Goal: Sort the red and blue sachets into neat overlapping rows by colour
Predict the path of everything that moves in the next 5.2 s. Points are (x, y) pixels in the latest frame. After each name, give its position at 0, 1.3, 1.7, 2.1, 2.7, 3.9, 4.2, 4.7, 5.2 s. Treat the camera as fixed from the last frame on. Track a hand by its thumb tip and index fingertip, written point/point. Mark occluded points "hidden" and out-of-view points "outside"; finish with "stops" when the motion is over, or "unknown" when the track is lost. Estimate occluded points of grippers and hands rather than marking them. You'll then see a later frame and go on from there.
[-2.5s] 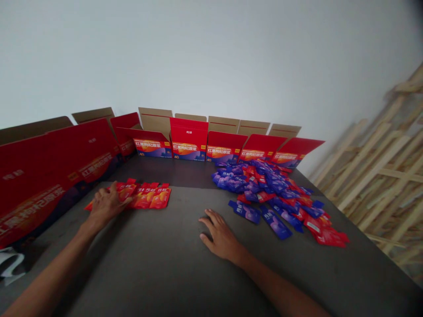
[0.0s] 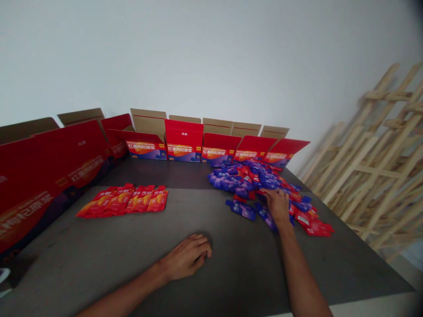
red sachet: (264, 193) (200, 222) (189, 214) (137, 194) (123, 196) stops
left hand: (202, 256)/(210, 259) (185, 211)/(191, 212) (191, 222)/(188, 230) (131, 197)/(128, 205) (126, 198)/(121, 202) (138, 207)/(141, 202) (143, 206)/(146, 201) (190, 240)/(201, 235) (190, 239)/(201, 235)
right hand: (266, 193)/(261, 190) (207, 221)/(206, 224) (202, 225)/(201, 231) (201, 229)/(199, 236) (201, 232)/(199, 237) (201, 231)/(199, 237) (206, 227)/(203, 232) (253, 202)/(253, 206) (245, 200)/(247, 203)

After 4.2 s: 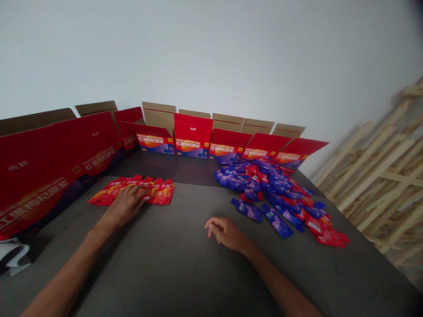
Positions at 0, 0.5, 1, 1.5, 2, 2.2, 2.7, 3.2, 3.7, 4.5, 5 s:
red sachet: (246, 198) (246, 198) (246, 199) (253, 202) (203, 215) (198, 211) (149, 189) (148, 190) (149, 188) (147, 189) (145, 191)
left hand: (150, 198)/(153, 193) (193, 235)/(204, 232) (193, 234)/(204, 232) (196, 231)/(204, 231) (202, 219)/(205, 221) (195, 212)/(194, 217) (149, 189)/(149, 194) (145, 188)/(136, 189) (156, 197)/(161, 192) (150, 199)/(158, 193) (196, 230)/(208, 228)
right hand: (210, 224)/(207, 228) (260, 203)/(260, 206) (252, 200)/(253, 203) (263, 196)/(261, 204) (218, 217)/(216, 227) (208, 224)/(208, 233) (205, 233)/(204, 239) (204, 233)/(204, 240) (204, 234)/(204, 240) (237, 203)/(235, 206) (260, 200)/(258, 197)

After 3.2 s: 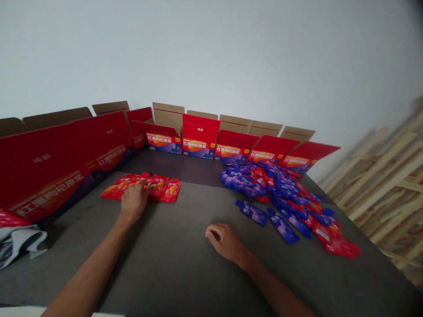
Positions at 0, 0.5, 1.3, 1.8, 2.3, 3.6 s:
red sachet: (262, 199) (262, 199) (262, 199) (263, 201) (262, 202) (202, 213)
left hand: (152, 184)/(144, 185) (162, 194)/(167, 190) (156, 195)/(164, 190) (200, 229)/(212, 227) (207, 238)/(219, 238) (203, 214)/(204, 214)
right hand: (208, 233)/(207, 239) (208, 233)/(207, 240) (241, 205)/(240, 207) (265, 203)/(263, 200) (262, 202)/(260, 201) (205, 231)/(204, 221)

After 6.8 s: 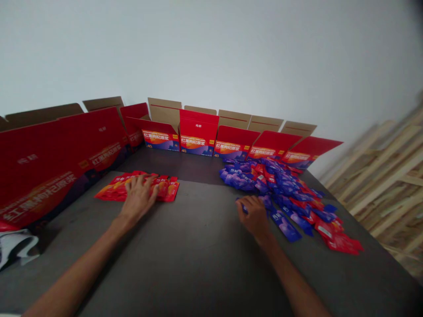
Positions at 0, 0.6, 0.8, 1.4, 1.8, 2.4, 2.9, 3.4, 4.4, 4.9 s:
red sachet: hidden (295, 201) (294, 199) (271, 195) (209, 211) (199, 220) (202, 217) (197, 217) (141, 181) (142, 182)
left hand: (158, 186)/(156, 179) (200, 237)/(215, 230) (201, 238)/(216, 231) (205, 235)/(216, 234) (200, 212)/(207, 223) (194, 217)/(191, 225) (202, 230)/(200, 217) (194, 226)/(193, 209) (153, 183)/(139, 179) (152, 183)/(139, 179)
right hand: (239, 202)/(236, 204) (299, 204)/(298, 202) (296, 201)/(297, 202) (274, 197)/(273, 200) (211, 229)/(211, 232) (199, 241)/(197, 231) (218, 222)/(211, 226) (221, 219)/(215, 224) stops

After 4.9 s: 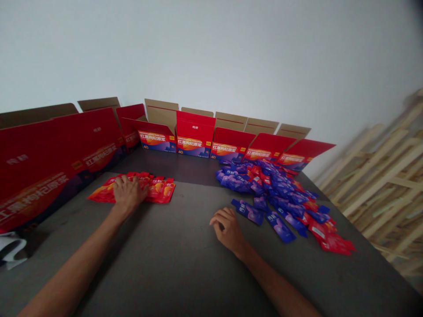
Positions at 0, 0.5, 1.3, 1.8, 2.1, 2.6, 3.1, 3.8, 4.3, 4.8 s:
red sachet: (304, 219) (304, 219) hidden hidden (300, 217) (290, 208) (251, 193) (202, 211) (200, 221) (204, 218)
left hand: (148, 184)/(135, 181) (156, 186)/(146, 181) (203, 239)/(215, 227) (205, 241)/(217, 230) (205, 241)/(216, 232) (206, 242)/(216, 234) (209, 232)/(217, 232) (201, 215)/(198, 224) (198, 220)/(197, 211) (207, 230)/(202, 215)

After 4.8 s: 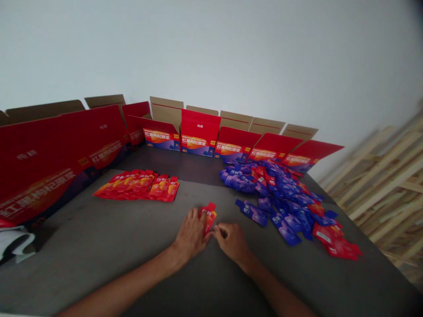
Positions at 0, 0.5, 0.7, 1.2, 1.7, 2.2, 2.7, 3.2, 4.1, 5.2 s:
red sachet: (208, 217) (189, 197) (167, 179) (154, 180) (148, 182) (147, 181) (148, 181) (148, 180) (145, 183) (145, 183)
left hand: (211, 230)/(206, 214) (190, 207)/(187, 195) (172, 185)/(163, 176) (164, 181)/(150, 177) (162, 184)/(150, 180) (161, 184)/(150, 179) (160, 185)/(154, 180) (161, 186)/(154, 182) (189, 216)/(190, 210) (202, 243)/(213, 237)
right hand: (215, 228)/(219, 241) (216, 227)/(218, 240) (215, 227)/(220, 241) (215, 228)/(220, 241) (216, 228)/(220, 241) (216, 228)/(219, 240) (216, 228)/(219, 241) (216, 228)/(219, 241) (218, 225)/(221, 238) (314, 211)/(326, 211)

